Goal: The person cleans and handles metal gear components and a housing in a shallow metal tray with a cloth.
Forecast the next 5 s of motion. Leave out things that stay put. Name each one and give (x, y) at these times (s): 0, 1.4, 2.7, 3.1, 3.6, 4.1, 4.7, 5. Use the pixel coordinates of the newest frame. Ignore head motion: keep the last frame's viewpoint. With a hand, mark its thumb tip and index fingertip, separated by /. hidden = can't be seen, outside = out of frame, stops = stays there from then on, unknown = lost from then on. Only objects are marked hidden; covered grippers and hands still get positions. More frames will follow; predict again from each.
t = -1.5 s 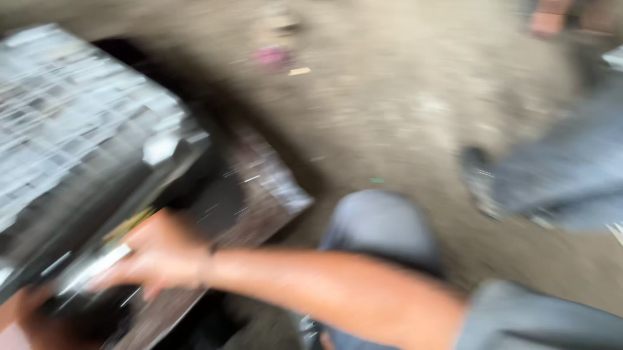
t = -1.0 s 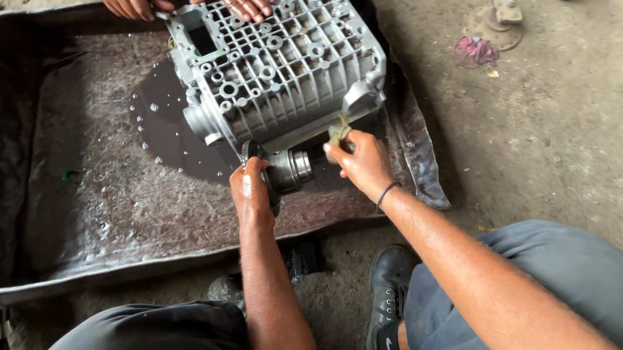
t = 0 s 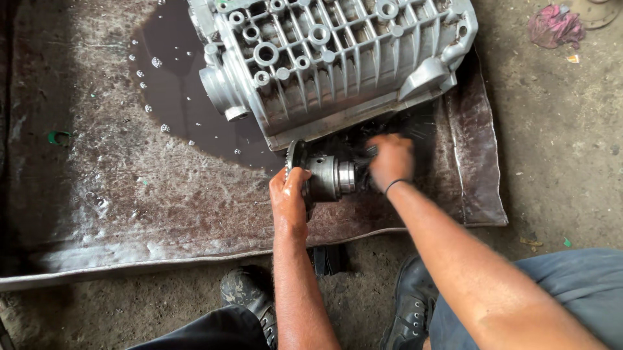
splined steel flange hub: (319, 179) (316, 171) (346, 190) (324, 171) (342, 184) (334, 182) (326, 155) (323, 150)
olive and teal rag: (368, 165) (377, 146) (362, 151) (331, 195) (410, 147) (399, 168) (371, 183) (332, 222)
left hand: (303, 174)/(308, 180) (277, 181)/(298, 150) (304, 151)/(345, 143) (298, 147)/(336, 143) (278, 164)/(311, 133) (251, 169)/(297, 140) (262, 169)/(310, 129) (270, 168)/(320, 136)
right hand: (373, 160)/(380, 135) (368, 139)/(360, 110) (340, 165)/(346, 148) (345, 218)/(321, 181) (382, 127)/(372, 134) (387, 170)/(363, 107) (351, 185)/(354, 163) (314, 230)/(305, 208)

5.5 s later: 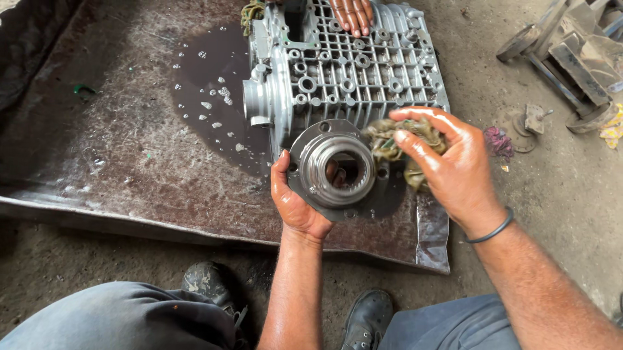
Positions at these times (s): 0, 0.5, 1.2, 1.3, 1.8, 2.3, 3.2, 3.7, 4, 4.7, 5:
splined steel flange hub: (334, 169) (336, 166) (334, 158) (338, 176) (332, 156) (322, 155) (346, 172) (358, 173) (362, 174) (327, 167) (335, 174)
olive and teal rag: (404, 144) (386, 158) (362, 187) (369, 155) (339, 187) (359, 192) (406, 200) (401, 204) (400, 202) (409, 146) (417, 145)
left hand: (282, 152)/(323, 137) (279, 153)/(323, 135) (321, 154)/(342, 146) (325, 155)/(345, 143) (283, 151)/(323, 148) (266, 150)/(306, 133) (290, 143)/(336, 135) (287, 144)/(316, 141) (344, 157)/(334, 146) (290, 141)/(327, 128) (303, 133)/(341, 120)
right hand: (398, 138)/(395, 120) (387, 163)/(369, 137) (346, 174)/(353, 156) (365, 144)/(370, 128) (335, 200)/(325, 183) (362, 198)/(356, 189) (390, 144)/(369, 151) (393, 151)/(386, 156) (386, 152)/(383, 155) (418, 122)/(414, 106) (416, 127)/(418, 101)

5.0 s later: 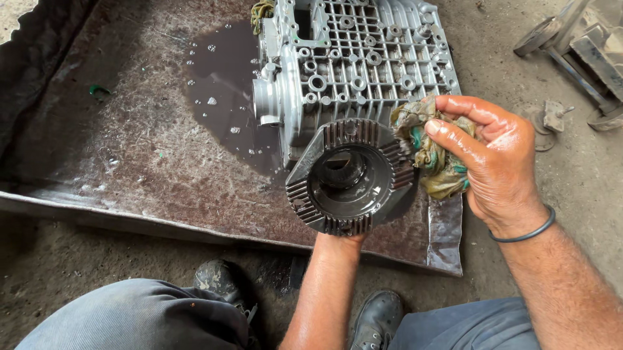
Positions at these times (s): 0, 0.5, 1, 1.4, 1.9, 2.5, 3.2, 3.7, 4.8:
splined steel flange hub: (349, 177) (356, 172) (365, 171) (362, 178) (352, 174) (365, 181) (357, 178) (351, 173) (352, 179)
olive and teal rag: (433, 148) (435, 141) (429, 142) (371, 159) (410, 219) (457, 142) (426, 159) (378, 207) hidden
left hand: (317, 135)/(355, 122) (324, 137)/(363, 125) (321, 160)/(355, 146) (326, 160)/(359, 143) (309, 161)/(343, 156) (331, 152)/(370, 144) (327, 146)/(367, 137) (314, 161)/(353, 154) (319, 158)/(349, 159)
right hand: (433, 130)/(435, 103) (430, 129)/(439, 102) (416, 135)/(409, 127) (380, 157)/(373, 146) (378, 201)/(380, 191) (468, 108)/(464, 96) (421, 143)/(430, 129) (363, 168)/(361, 164) (376, 205)/(379, 198)

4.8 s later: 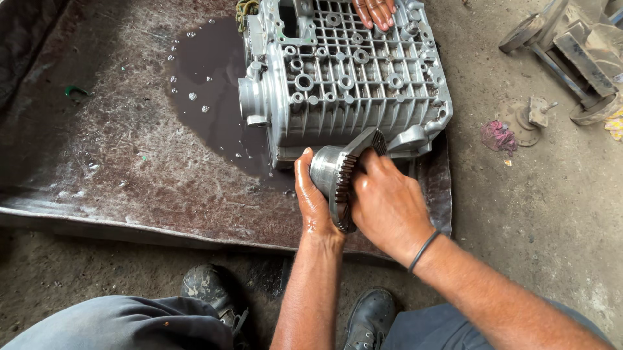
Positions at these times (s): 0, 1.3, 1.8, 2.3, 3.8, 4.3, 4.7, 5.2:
splined steel flange hub: (341, 175) (337, 176) (339, 176) (325, 174) (343, 176) (334, 182) (308, 179) (302, 186)
olive and teal rag: hidden (363, 216) (347, 200) (383, 197) (375, 226) (409, 183) (374, 198) (387, 183)
left hand: (306, 155)/(337, 155) (303, 152)/(341, 154) (302, 152)/(330, 155) (290, 149)/(322, 150) (307, 152)/(338, 156) (295, 156)/(328, 155) (270, 160)/(294, 157) (274, 164)/(279, 169)
right hand: (365, 201)/(368, 193) (342, 191)/(336, 186) (357, 202)/(356, 198) (369, 167)/(358, 161) (357, 222)/(341, 186) (403, 183)/(395, 165) (373, 204)/(365, 184) (365, 192)/(386, 177)

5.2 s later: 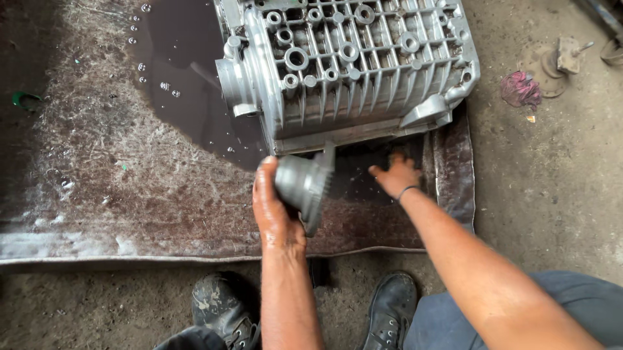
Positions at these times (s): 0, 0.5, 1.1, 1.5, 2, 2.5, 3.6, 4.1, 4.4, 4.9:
splined steel flange hub: (306, 185) (316, 201) (314, 207) (324, 204) (327, 207) (329, 193) (303, 198) (314, 196) (321, 196) (325, 196)
olive and teal rag: (399, 158) (357, 172) (355, 187) (368, 179) (353, 191) (386, 179) (336, 179) (346, 168) (345, 167) (344, 177)
left hand: (271, 164)/(277, 164) (332, 180)/(299, 177) (339, 209)/(317, 181) (331, 210)/(315, 176) (327, 204)/(315, 180) (328, 204)/(316, 176) (325, 204)/(314, 186) (331, 209)/(322, 184) stops
right hand: (374, 171)/(397, 152) (353, 188)/(351, 164) (353, 181)/(354, 169) (368, 160)/(370, 158) (375, 176)/(371, 168) (415, 153)/(407, 141) (346, 210)/(334, 191) (352, 193)/(344, 181) (356, 181)/(353, 167) (359, 189)/(344, 178)

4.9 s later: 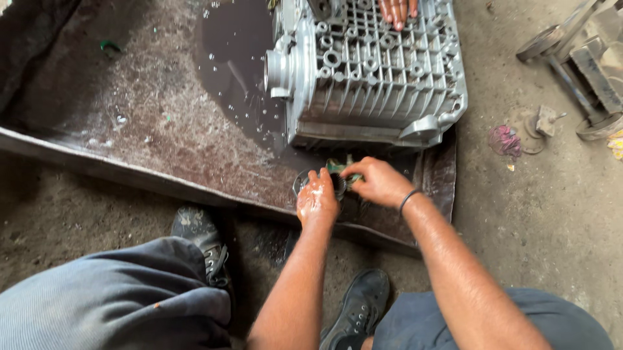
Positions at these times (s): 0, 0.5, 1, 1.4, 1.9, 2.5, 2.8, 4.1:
splined steel flange hub: (323, 187) (313, 187) (312, 187) (308, 185) (309, 185) (322, 180) (319, 180) (307, 175)
olive and teal rag: (343, 170) (336, 171) (332, 170) (330, 170) (332, 169) (343, 167) (340, 169) (323, 175)
right hand: (353, 182)/(343, 171) (335, 184)/(332, 184) (331, 178)/(329, 191) (336, 188)/(322, 189) (335, 187)/(323, 188) (339, 189)/(329, 182) (339, 183)/(329, 176) (327, 174)/(321, 172)

